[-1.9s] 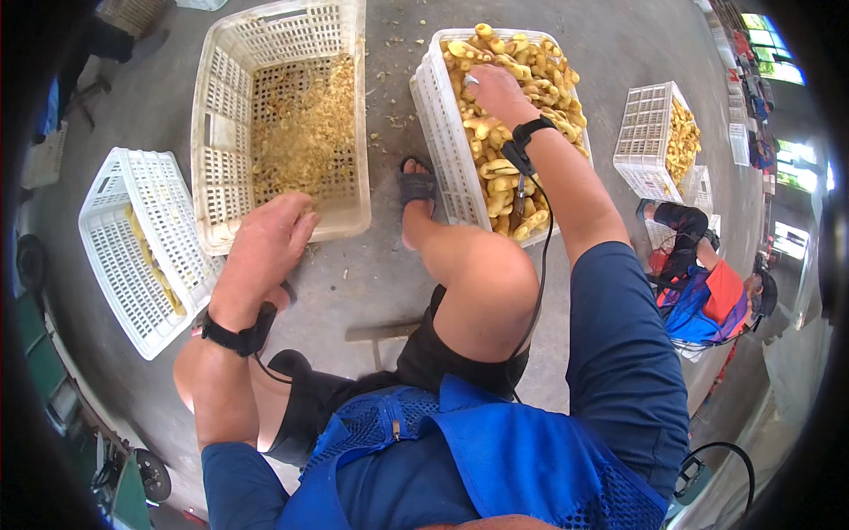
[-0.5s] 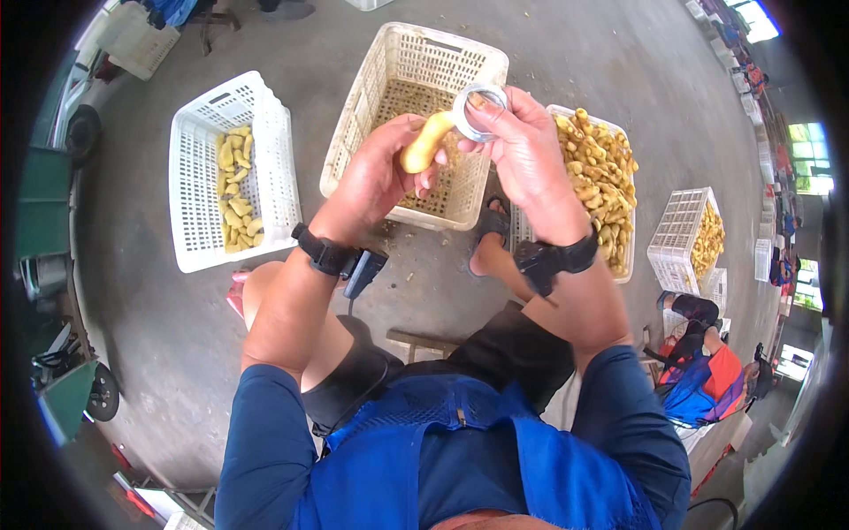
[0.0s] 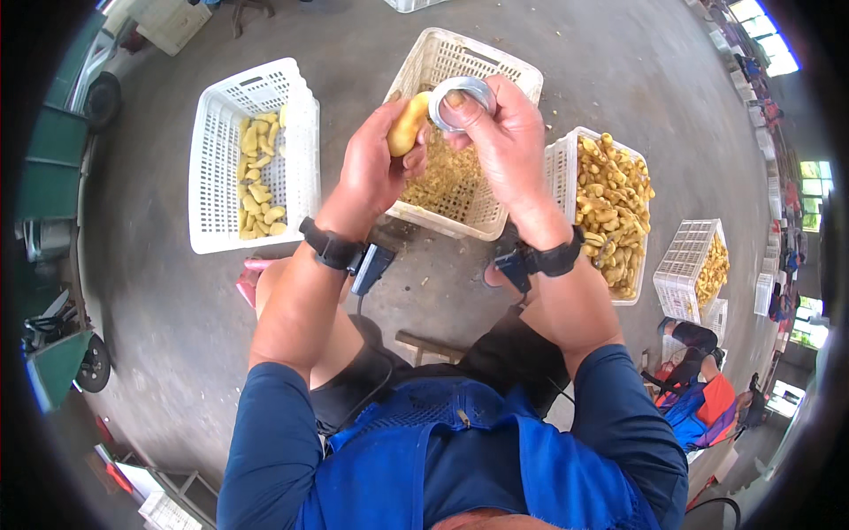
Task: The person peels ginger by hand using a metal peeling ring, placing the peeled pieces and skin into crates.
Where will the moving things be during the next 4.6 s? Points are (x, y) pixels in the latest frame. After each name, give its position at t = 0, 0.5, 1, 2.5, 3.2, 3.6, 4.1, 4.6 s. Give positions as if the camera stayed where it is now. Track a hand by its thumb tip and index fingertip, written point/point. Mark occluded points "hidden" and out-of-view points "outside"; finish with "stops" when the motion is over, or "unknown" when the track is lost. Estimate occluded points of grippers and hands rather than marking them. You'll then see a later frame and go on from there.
metal peeling ring: (460, 105) (448, 130) (454, 142) (474, 113) (463, 132) (438, 150) (474, 123) (439, 150)
elongated yellow ginger piece: (409, 125) (420, 151) hidden (421, 162) (428, 164) (413, 154) (418, 154) (416, 168)
left hand: (398, 101)/(418, 120) (422, 115)/(444, 122) (427, 121)/(446, 128) (410, 141)/(425, 163) (414, 139)/(428, 159) (404, 129)/(420, 145) (409, 131)/(424, 149) (414, 134)/(426, 150)
right hand: (461, 94)/(464, 103) (437, 131)/(444, 133) (443, 143)/(452, 147) (458, 112)/(465, 114) (455, 128)/(464, 130) (432, 145)/(439, 149) (466, 120)/(472, 127) (434, 145)/(440, 146)

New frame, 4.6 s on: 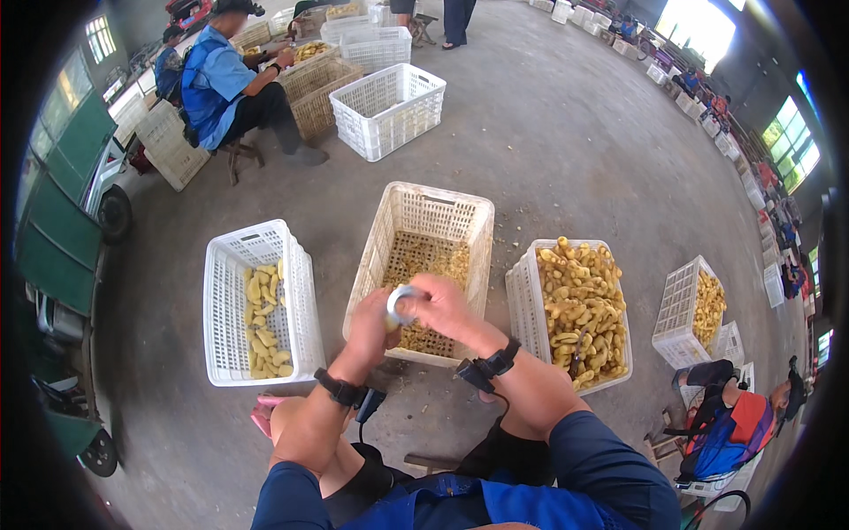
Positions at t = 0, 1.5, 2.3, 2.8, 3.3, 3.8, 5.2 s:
metal peeling ring: (405, 303) (445, 259) (430, 272) (403, 307) (413, 294) (432, 272) (441, 264)
right hand: (399, 300)/(405, 299) (433, 261)/(438, 264) (418, 274)/(425, 276) (395, 307)/(408, 310) (405, 293)/(416, 299) (421, 272)/(430, 278) (425, 266)/(431, 268)

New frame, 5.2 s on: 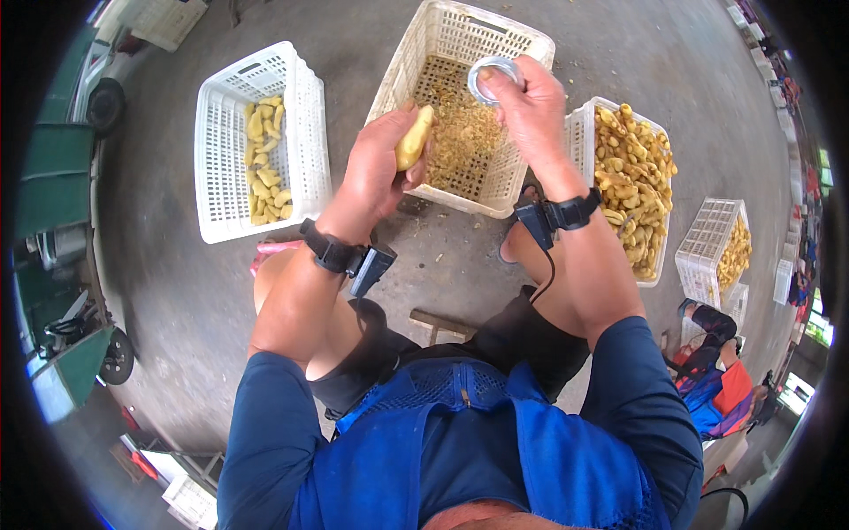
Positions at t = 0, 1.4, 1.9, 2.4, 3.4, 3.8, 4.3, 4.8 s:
metal peeling ring: (495, 81) (491, 84) (490, 83) (433, 139) (460, 109) (485, 90) (457, 113) (445, 127)
right hand: (473, 80)/(480, 85) (477, 80)/(479, 87) (473, 82)/(476, 85) (424, 132)/(434, 137) (448, 103)/(456, 110) (472, 82)/(478, 87) (445, 108)/(453, 114) (431, 123)/(449, 134)

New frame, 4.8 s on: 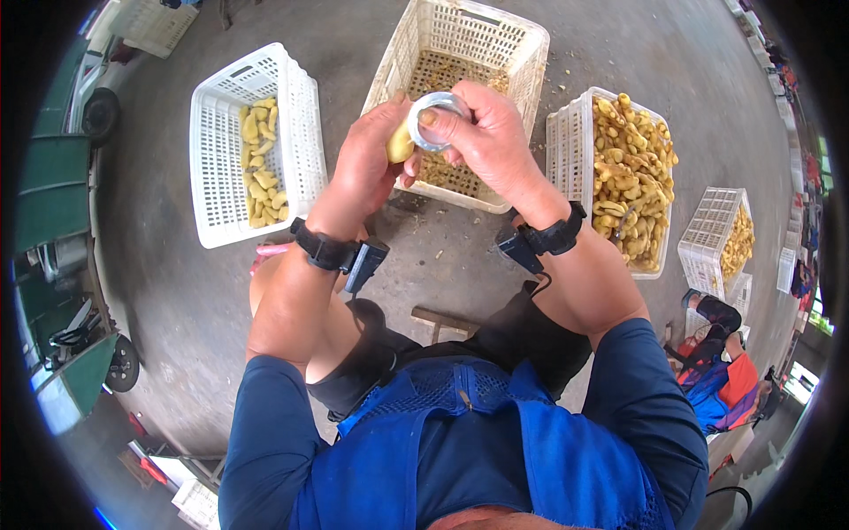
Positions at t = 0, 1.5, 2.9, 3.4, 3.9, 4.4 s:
metal peeling ring: (439, 122) (432, 133) (466, 102) (469, 99) (480, 93) (489, 95)
elongated yellow ginger piece: (401, 140) (400, 147) (413, 138) (415, 138) (425, 124) (428, 135)
left hand: (399, 99)/(424, 116) (397, 101)/(424, 120) (405, 104)/(428, 129) (405, 102)/(428, 129) (429, 120)/(444, 131) (452, 155)/(443, 132)
right hand: (425, 118)/(444, 130) (424, 125)/(433, 128) (451, 101)/(457, 102) (454, 93)/(465, 103) (470, 82)/(475, 93) (480, 81)/(483, 93)

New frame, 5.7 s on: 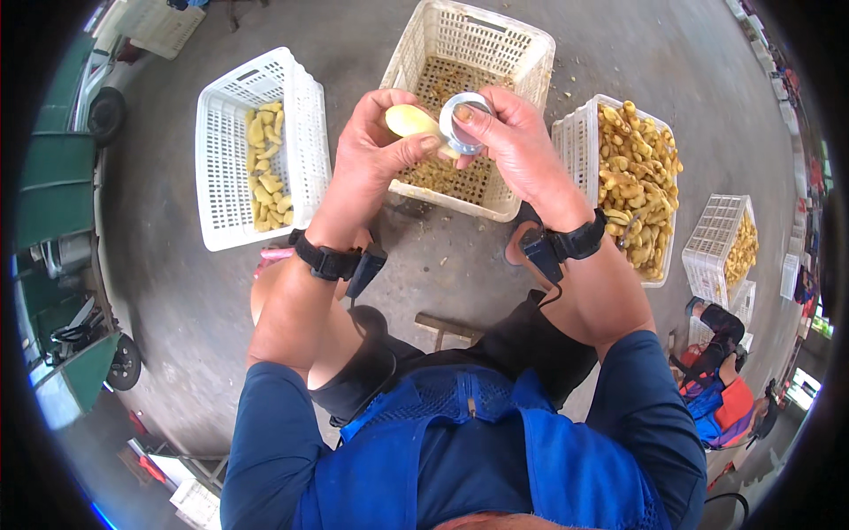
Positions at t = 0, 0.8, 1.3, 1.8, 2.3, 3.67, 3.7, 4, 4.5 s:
metal peeling ring: (468, 123) (454, 138) (485, 110) (446, 139) (472, 113) (499, 98) (494, 99) (445, 134) (471, 107)
elongated yellow ginger piece: (417, 127) (432, 142) (441, 151) (421, 162) (417, 142) (411, 152) (412, 149) (412, 162) (425, 146)
left hand: (434, 139)/(413, 100) (422, 119)/(454, 135) (428, 129)/(455, 143) (414, 117)/(436, 138) (407, 109)/(441, 136) (398, 114)/(437, 149) stops
right hand: (461, 111)/(458, 122) (443, 137)/(448, 133) (474, 102)/(486, 112) (434, 135)/(448, 139) (463, 106)/(472, 116) (482, 88)/(485, 94) (480, 92)/(483, 98) (437, 128)/(451, 134) (464, 97)/(471, 114)

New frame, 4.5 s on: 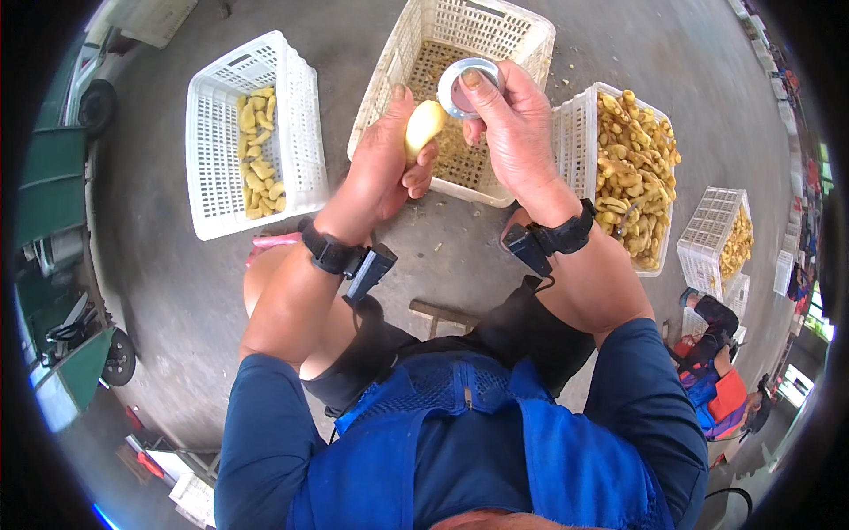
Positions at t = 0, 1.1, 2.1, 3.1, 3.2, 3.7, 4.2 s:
metal peeling ring: (471, 89) (451, 110) (440, 123) (448, 120) (481, 88) (443, 124) (473, 98)
elongated yellow ginger piece: (422, 129) (413, 141) (411, 152) (416, 147) (419, 146) (407, 142) (419, 135)
right hand: (464, 78)/(470, 97) (438, 106)/(454, 119) (430, 116)/(437, 115) (437, 119)/(445, 114) (461, 92)/(466, 92) (429, 124)/(445, 126) (463, 86)/(470, 94)

